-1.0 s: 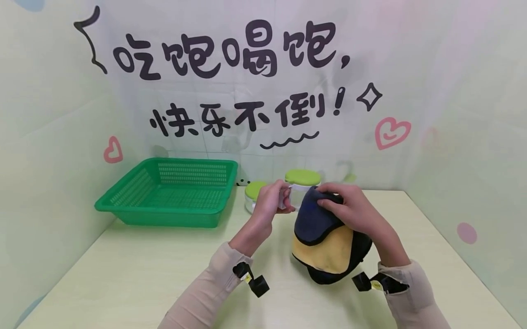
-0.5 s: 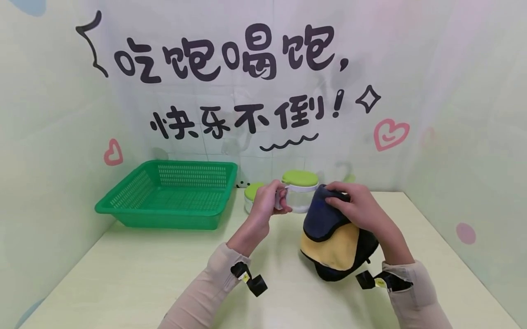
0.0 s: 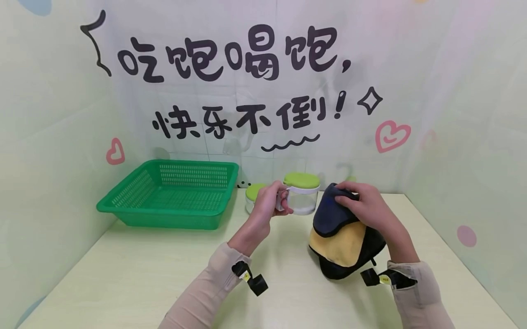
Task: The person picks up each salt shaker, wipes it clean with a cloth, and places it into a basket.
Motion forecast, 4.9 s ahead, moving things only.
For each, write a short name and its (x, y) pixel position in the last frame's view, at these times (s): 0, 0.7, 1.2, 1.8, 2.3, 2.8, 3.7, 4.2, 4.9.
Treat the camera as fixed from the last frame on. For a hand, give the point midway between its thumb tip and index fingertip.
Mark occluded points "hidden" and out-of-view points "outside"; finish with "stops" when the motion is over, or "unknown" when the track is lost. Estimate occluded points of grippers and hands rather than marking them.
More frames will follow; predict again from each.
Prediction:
clear salt shaker with green lid: (301, 193) (299, 193) (290, 182) (238, 172) (209, 174) (193, 175) (180, 185) stops
left hand: (278, 193) (276, 192) (264, 184) (215, 174) (187, 170) (177, 165) (166, 177) (162, 186) (156, 182)

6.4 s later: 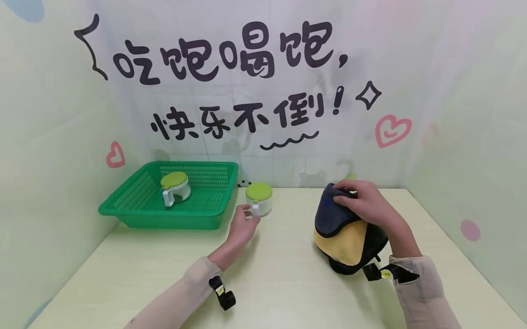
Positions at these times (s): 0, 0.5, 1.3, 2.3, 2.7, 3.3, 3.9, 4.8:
clear salt shaker with green lid: (259, 198) (261, 198) (260, 198) (254, 197) (264, 193) (276, 193) (286, 197) (295, 193)
navy and yellow cloth: (348, 229) (349, 229) (349, 230) (345, 231) (345, 231) (339, 233) (332, 237) (321, 244)
left hand: (246, 211) (252, 206) (253, 206) (243, 199) (250, 196) (262, 195) (269, 200) (277, 204)
right hand: (326, 194) (325, 194) (326, 195) (323, 198) (321, 198) (313, 201) (304, 206) (291, 214)

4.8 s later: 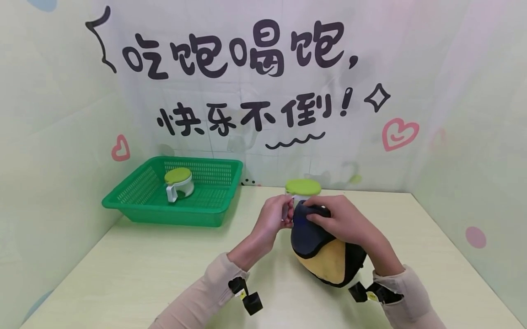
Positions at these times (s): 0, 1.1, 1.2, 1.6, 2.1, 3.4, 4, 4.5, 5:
right hand: (297, 214) (295, 212) (294, 213) (292, 221) (294, 211) (287, 222) stops

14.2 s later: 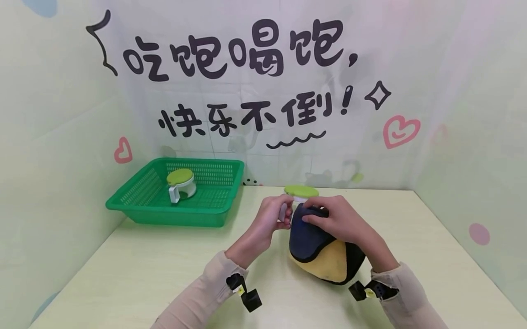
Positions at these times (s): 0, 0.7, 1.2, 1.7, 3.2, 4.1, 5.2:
navy and yellow cloth: (326, 244) (331, 243) (333, 246) (330, 243) (335, 240) (335, 241) (346, 239)
right hand: (294, 216) (300, 213) (300, 216) (300, 215) (306, 209) (307, 210) (316, 208)

